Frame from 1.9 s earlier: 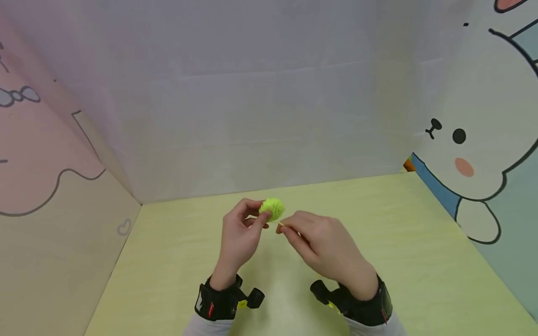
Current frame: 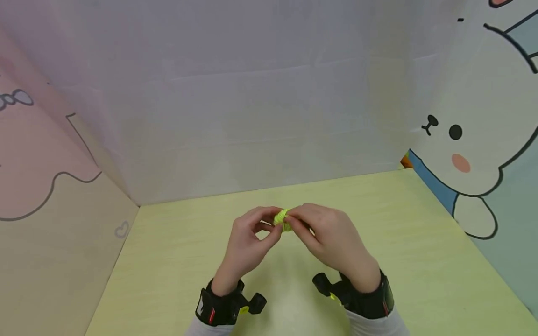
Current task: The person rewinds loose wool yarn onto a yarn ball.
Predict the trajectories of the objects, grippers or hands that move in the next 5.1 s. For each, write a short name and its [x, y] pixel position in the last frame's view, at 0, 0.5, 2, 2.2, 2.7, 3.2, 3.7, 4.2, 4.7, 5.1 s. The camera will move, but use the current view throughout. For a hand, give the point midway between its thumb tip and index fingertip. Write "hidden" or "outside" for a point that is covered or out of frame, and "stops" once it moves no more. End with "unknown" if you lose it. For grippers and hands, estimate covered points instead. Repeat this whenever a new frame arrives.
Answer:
neon yellow yarn ball: [283, 220] [284, 226] [285, 243] [283, 248] [257, 206] [267, 209] [281, 226] [282, 232] [259, 208] [251, 197]
left hand: [281, 221] [276, 227] [278, 242] [275, 243] [250, 206] [261, 211] [273, 226] [273, 231] [253, 208] [246, 200]
right hand: [287, 221] [288, 223] [301, 206] [293, 209] [275, 242] [282, 231] [288, 216] [285, 215] [277, 237] [277, 249]

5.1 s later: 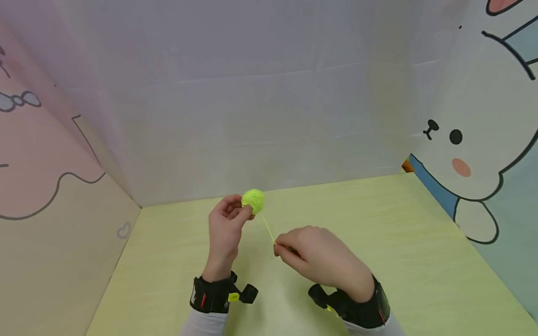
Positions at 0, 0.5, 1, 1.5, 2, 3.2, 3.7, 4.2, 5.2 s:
neon yellow yarn ball: [253, 201] [280, 235] [262, 215] [265, 213] [276, 239] [275, 228] [283, 222] [268, 218] [274, 219]
left hand: [248, 203] [272, 232] [256, 215] [259, 214] [268, 238] [270, 226] [278, 219] [267, 216] [273, 215]
right hand: [278, 252] [296, 218] [275, 242] [279, 245] [286, 224] [281, 230] [284, 211] [278, 217] [287, 220]

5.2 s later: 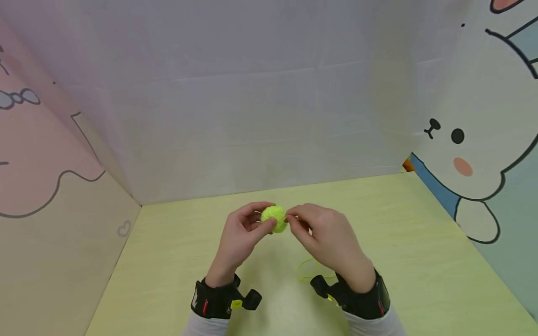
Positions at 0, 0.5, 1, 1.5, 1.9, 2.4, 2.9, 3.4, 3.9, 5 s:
neon yellow yarn ball: [274, 219] [281, 232] [271, 214] [266, 207] [280, 229] [276, 229] [266, 207] [279, 232] [271, 215] [280, 238]
left hand: [273, 216] [279, 229] [266, 213] [263, 208] [277, 227] [271, 225] [263, 207] [276, 228] [265, 214] [274, 235]
right hand: [287, 220] [288, 217] [283, 230] [279, 235] [293, 213] [283, 225] [279, 235] [287, 215] [281, 233] [284, 220]

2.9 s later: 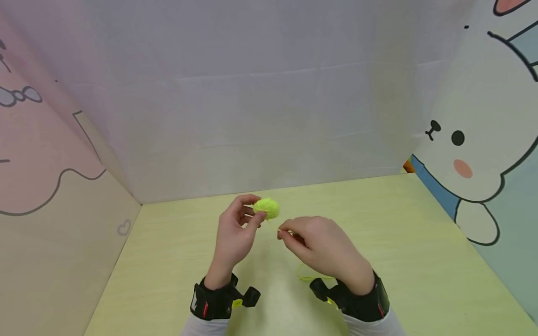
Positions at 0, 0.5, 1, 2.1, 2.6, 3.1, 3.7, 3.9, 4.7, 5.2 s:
neon yellow yarn ball: [266, 208] [280, 233] [272, 216] [280, 239] [259, 210] [272, 223] [279, 242] [278, 242] [272, 218] [282, 238]
left hand: [263, 208] [276, 229] [266, 215] [274, 236] [254, 211] [266, 222] [273, 240] [271, 239] [266, 218] [276, 235]
right hand: [279, 236] [287, 216] [281, 234] [285, 221] [273, 248] [284, 226] [288, 219] [282, 227] [282, 232] [290, 220]

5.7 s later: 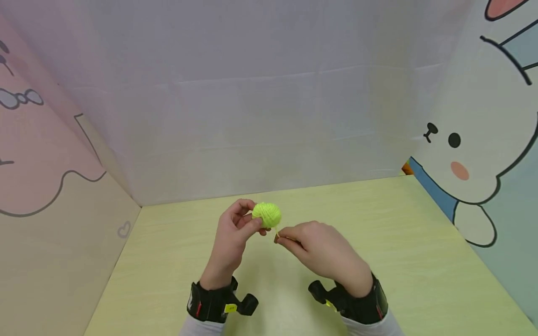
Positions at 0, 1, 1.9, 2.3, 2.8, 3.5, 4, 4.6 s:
neon yellow yarn ball: [266, 216] [275, 242] [264, 215] [279, 237] [270, 223] [279, 246] [259, 209] [276, 237]
left hand: [260, 216] [270, 238] [258, 213] [273, 232] [262, 221] [272, 239] [252, 212] [268, 235]
right hand: [279, 245] [284, 223] [279, 240] [289, 222] [280, 242] [286, 225] [274, 246] [281, 223]

